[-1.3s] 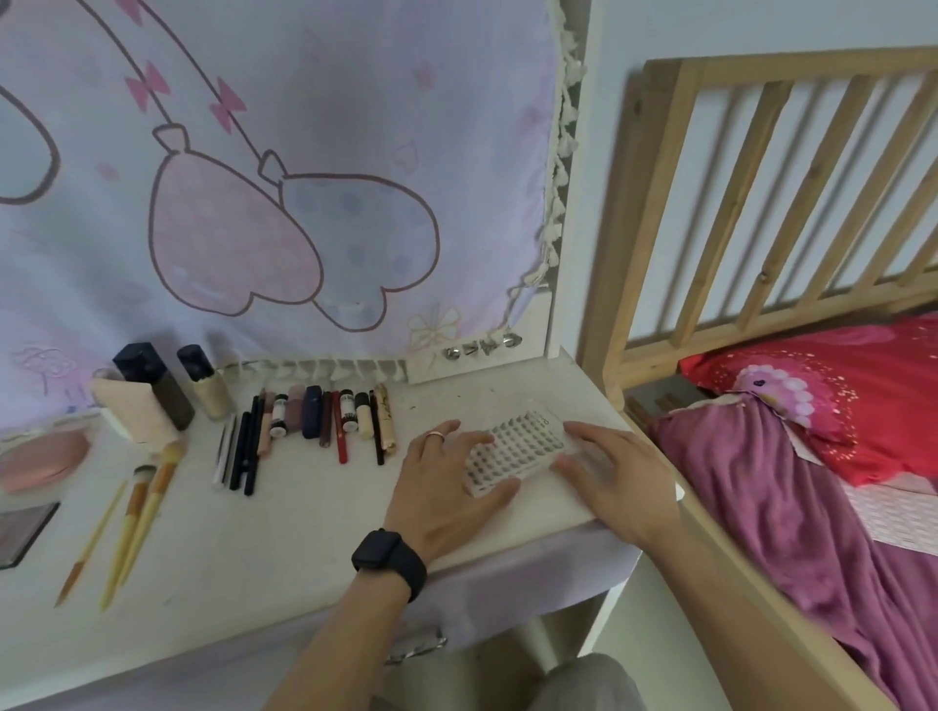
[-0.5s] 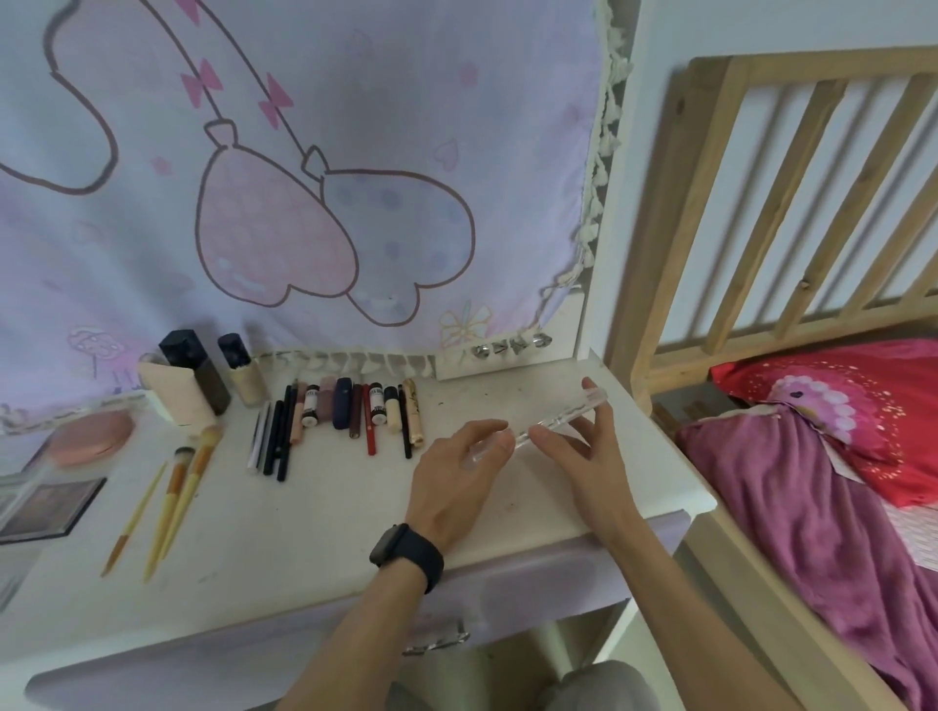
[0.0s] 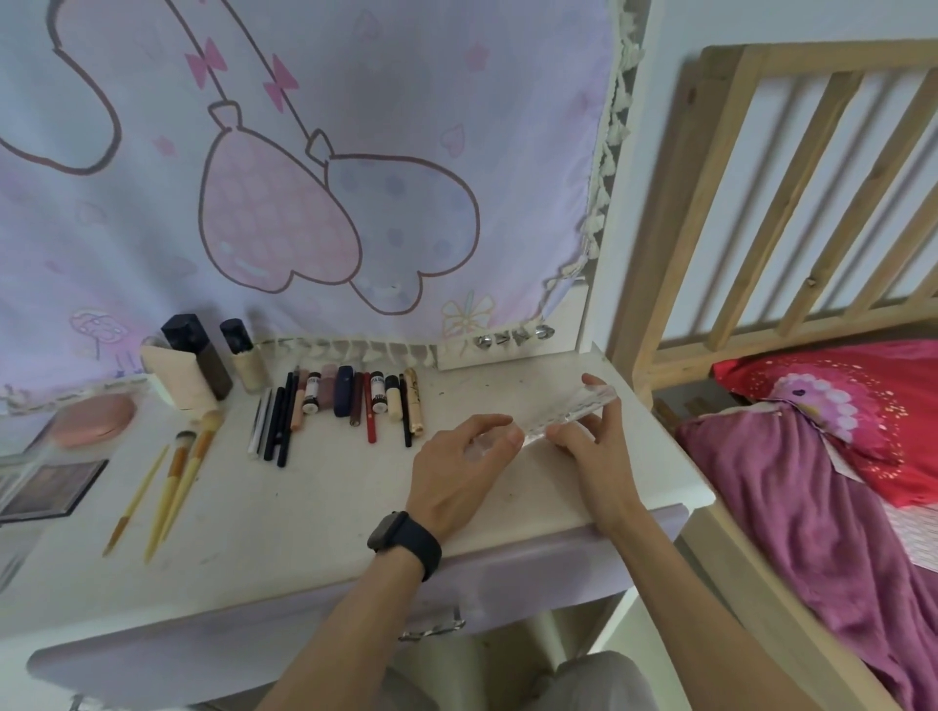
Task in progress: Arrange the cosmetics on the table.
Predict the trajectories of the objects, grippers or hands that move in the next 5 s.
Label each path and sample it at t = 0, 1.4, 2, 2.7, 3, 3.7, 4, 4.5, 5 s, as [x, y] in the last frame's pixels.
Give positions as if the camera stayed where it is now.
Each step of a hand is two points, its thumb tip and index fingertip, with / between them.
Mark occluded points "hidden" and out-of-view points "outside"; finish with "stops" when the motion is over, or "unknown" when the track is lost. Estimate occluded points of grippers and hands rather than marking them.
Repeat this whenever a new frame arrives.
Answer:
clear false eyelash case: [551, 419] [554, 446] [573, 415] [564, 399] [573, 409] [565, 403] stops
left hand: [513, 428]/[517, 419] [494, 379]/[500, 378] [556, 425]/[503, 346] [553, 418]/[509, 344] [546, 429]/[507, 352] [509, 352]/[515, 343] [512, 341]/[497, 334] [514, 336]/[493, 329] [493, 329]/[491, 341]
right hand: [550, 427]/[577, 374] [593, 467]/[620, 427] [620, 446]/[623, 431] [608, 426]/[618, 408] [608, 431]/[629, 408] [593, 430]/[617, 394] [606, 411]/[622, 389] [605, 414]/[618, 395] [623, 427]/[614, 422]

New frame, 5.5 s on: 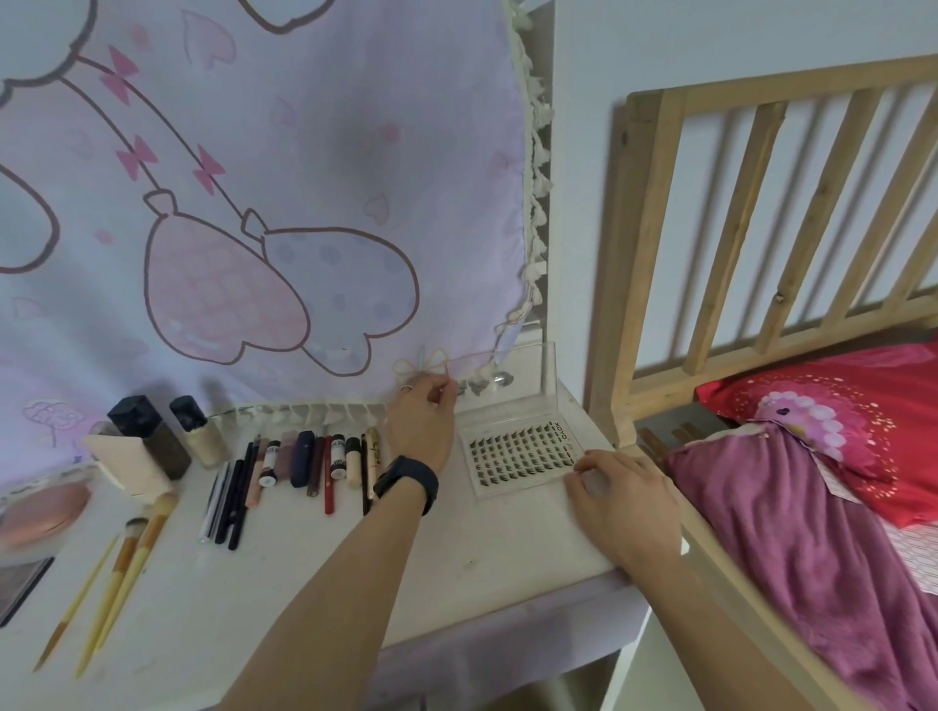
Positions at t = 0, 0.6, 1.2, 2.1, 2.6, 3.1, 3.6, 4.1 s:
gold mascara tube: [375, 462] [375, 462] [369, 462] [353, 548] [356, 567] [340, 570] [345, 556] [344, 555]
gold mascara cap with wand: [372, 438] [372, 438] [371, 438] [399, 536] [396, 546] [388, 551] [391, 544] [391, 541]
left hand: [452, 380]/[455, 384] [320, 528]/[319, 488] [282, 584]/[281, 535] [343, 570]/[337, 521] [345, 583]/[348, 564] [343, 578]/[341, 553] [337, 563]/[345, 544] [335, 565]/[346, 543]
right hand: [576, 476]/[577, 471] [489, 539]/[490, 516] [359, 485]/[389, 479] [390, 526]/[388, 561] [371, 526]/[399, 581] [367, 527]/[379, 575] [369, 521]/[381, 560] [380, 533]/[372, 549]

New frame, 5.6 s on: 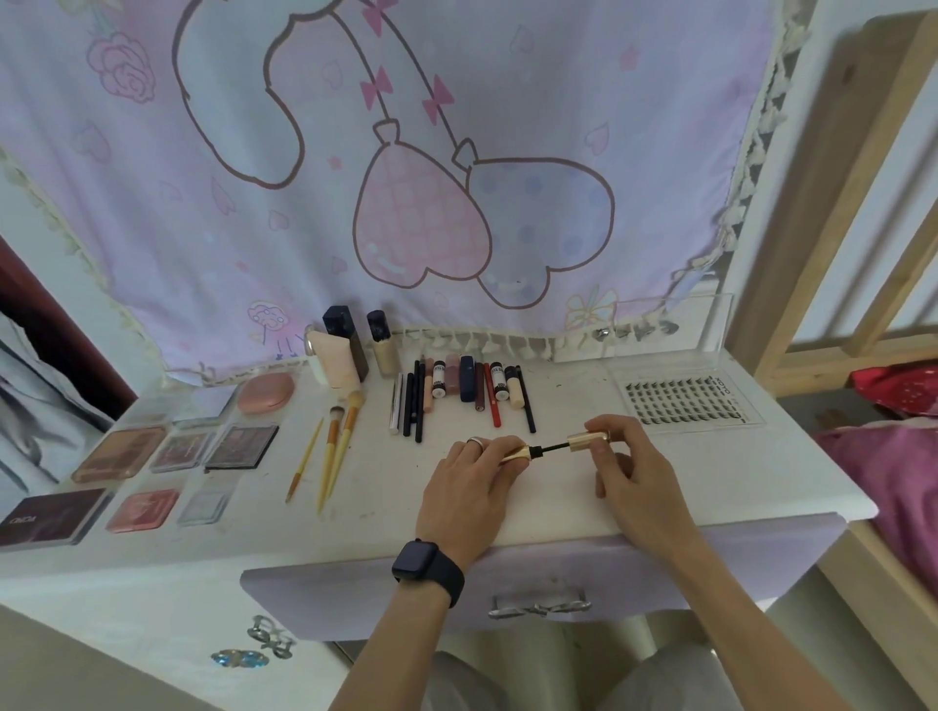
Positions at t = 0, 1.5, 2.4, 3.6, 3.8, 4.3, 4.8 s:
gold mascara tube: [516, 454] [517, 451] [587, 393] [604, 392] stops
gold mascara cap with wand: [580, 441] [662, 422] [610, 400] [617, 391] stops
left hand: [520, 458]/[519, 443] [527, 453]/[521, 436] [591, 388]/[581, 383] [613, 408]/[607, 393] [613, 408]/[608, 394] [565, 426]/[561, 404] [554, 428]/[529, 431]
right hand: [597, 440]/[586, 428] [677, 431]/[679, 434] [615, 415]/[624, 415] [629, 420]/[627, 409] [633, 420]/[629, 410] [636, 441]/[633, 426] [618, 486]/[616, 465]

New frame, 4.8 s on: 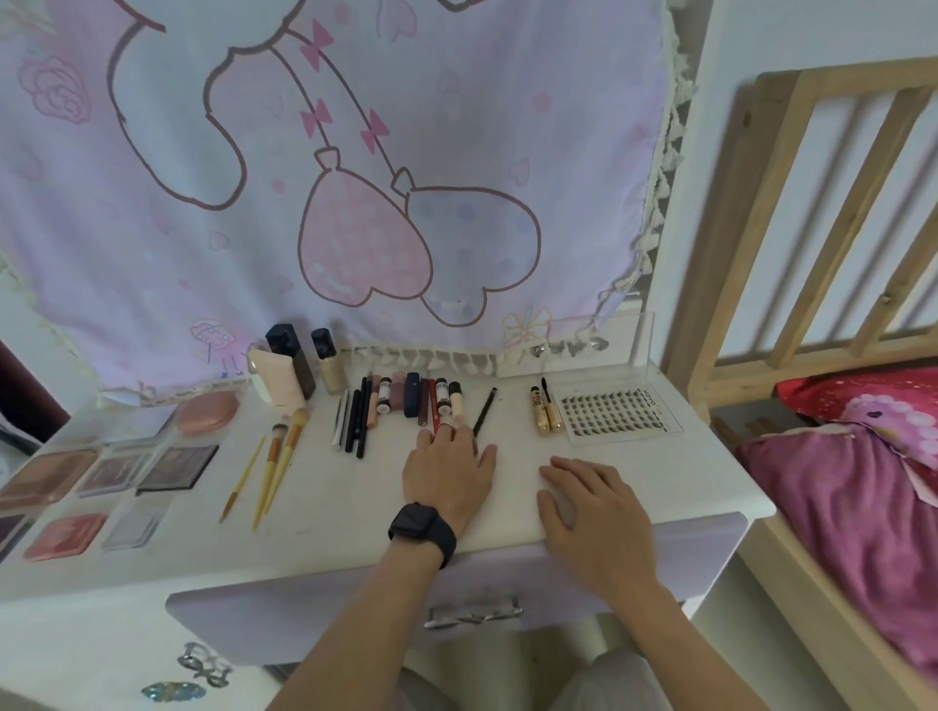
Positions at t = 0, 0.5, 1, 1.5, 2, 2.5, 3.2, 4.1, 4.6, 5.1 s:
black eyeliner pencil: [484, 413] [491, 439] [510, 467] [508, 484] [506, 516] [428, 498] [449, 461] [492, 414] [501, 415] [515, 410]
black eyeliner cap: hidden hidden [554, 451] [553, 498] [543, 516] [616, 493] [582, 461] [518, 423] stops
left hand: [489, 440]/[468, 444] [453, 456]/[450, 462] [459, 479]/[461, 474] [466, 507]/[460, 447] [486, 521]/[497, 494] [413, 507]/[411, 495] [447, 453]/[458, 441] [488, 417]/[493, 411] [501, 436]/[502, 416] [531, 431]/[523, 420]
right hand: [546, 494]/[547, 474] [547, 492]/[548, 472] [516, 457]/[509, 475] [515, 488]/[497, 496] [536, 520]/[530, 533] [630, 497]/[622, 506] [582, 478]/[581, 473] [525, 404]/[524, 398] [575, 471]/[579, 469] [579, 478]/[581, 473]

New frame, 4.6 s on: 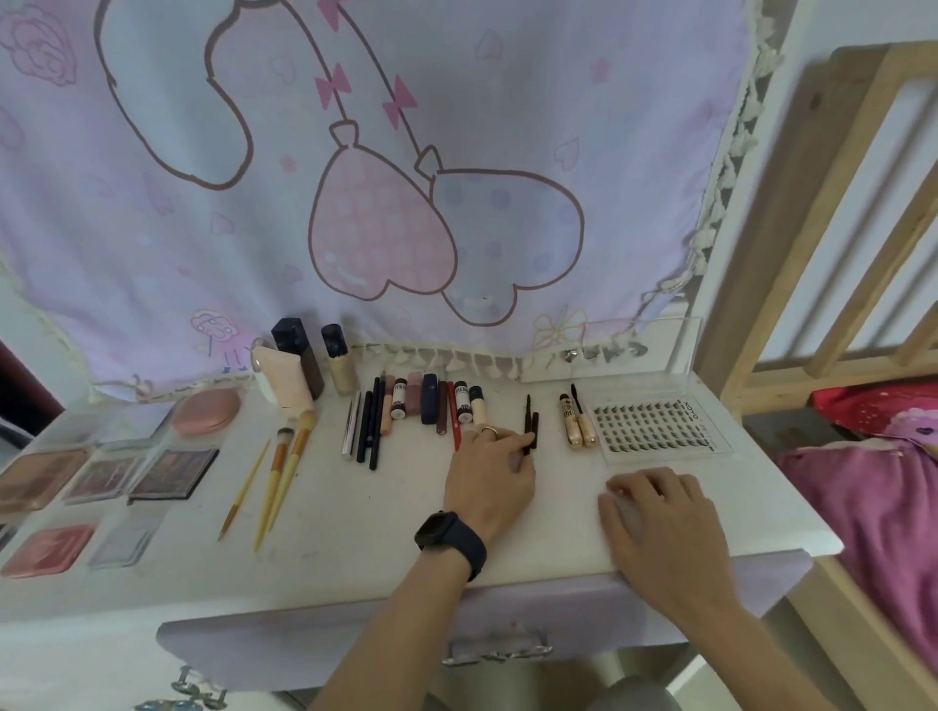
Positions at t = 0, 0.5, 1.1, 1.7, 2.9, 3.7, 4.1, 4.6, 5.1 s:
black eyeliner pencil: [528, 425] [543, 420] stops
black eyeliner cap: [535, 430] [535, 430] [555, 427] stops
cream lip gloss tube: [479, 412] [479, 412] [479, 412] [479, 412] [482, 466] [522, 493] [525, 507] [517, 512] [514, 507]
black lip gloss applicator cap: [475, 393] [475, 393] [475, 393] [475, 393] [501, 461] [551, 491] [545, 505] [538, 511] [536, 507]
left hand: [529, 450]/[529, 427] [563, 447]/[552, 432] [561, 447]/[556, 430] [561, 450]/[559, 432] [497, 466]/[491, 453] [531, 501]/[527, 477] [521, 487]/[505, 530] [504, 478]/[485, 534] [501, 475]/[483, 532]
right hand: [615, 495]/[617, 491] [619, 503]/[619, 496] [617, 505]/[621, 496] [615, 509]/[611, 487] [618, 506]/[612, 487] [560, 471]/[560, 515] [548, 471]/[552, 535] [545, 493]/[552, 531] [542, 497]/[536, 484]

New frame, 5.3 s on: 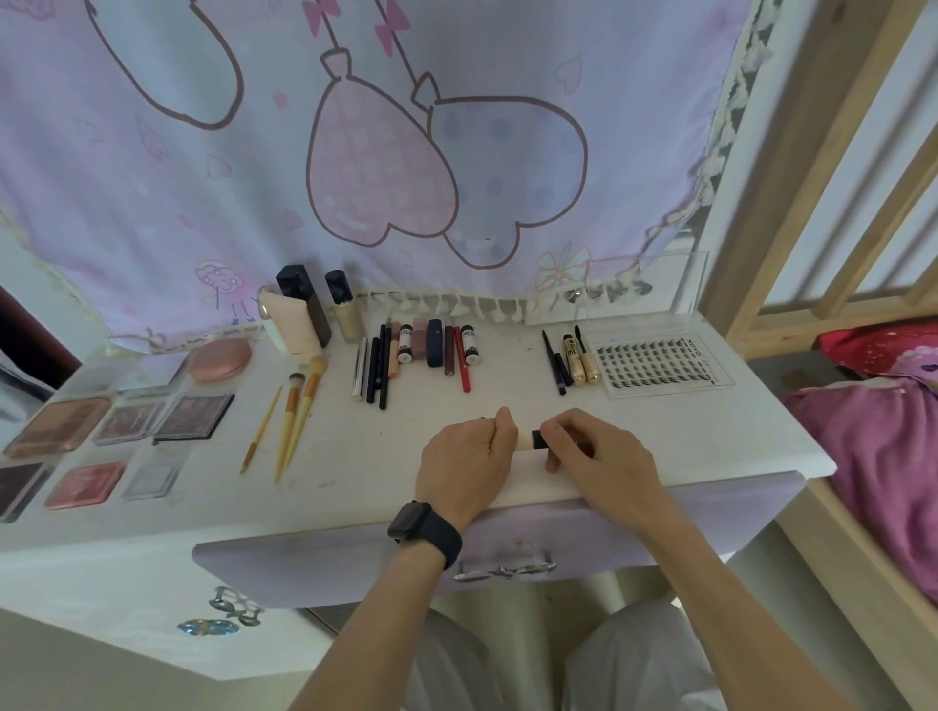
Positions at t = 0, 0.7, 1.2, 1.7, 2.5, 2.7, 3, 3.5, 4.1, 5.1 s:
cream lip gloss tube: [520, 441] [519, 438] [512, 426] [464, 387] [574, 398] stops
black lip gloss applicator cap: [541, 440] [544, 438] [557, 428] [584, 404] [606, 400] stops
white tube with black cap: [471, 346] [471, 346] [471, 346] [471, 346] [471, 346] [471, 346] [471, 346] [471, 346] [471, 346] [484, 402]
left hand: [505, 410]/[489, 460] [504, 408]/[490, 460] [491, 401]/[484, 452] [481, 386]/[476, 398] [584, 410]/[577, 398] [583, 406]/[577, 398] [586, 401]/[576, 398] [590, 404]/[574, 392] [473, 353]/[455, 349] [450, 404]/[468, 402]
right hand: [546, 423]/[541, 442] [545, 422]/[534, 426] [553, 441]/[546, 422] [577, 415]/[582, 398] [607, 409]/[610, 397] [603, 405]/[607, 401] [604, 403]/[607, 401] [604, 406]/[611, 403] [506, 457]/[503, 443] [509, 438]/[519, 403]

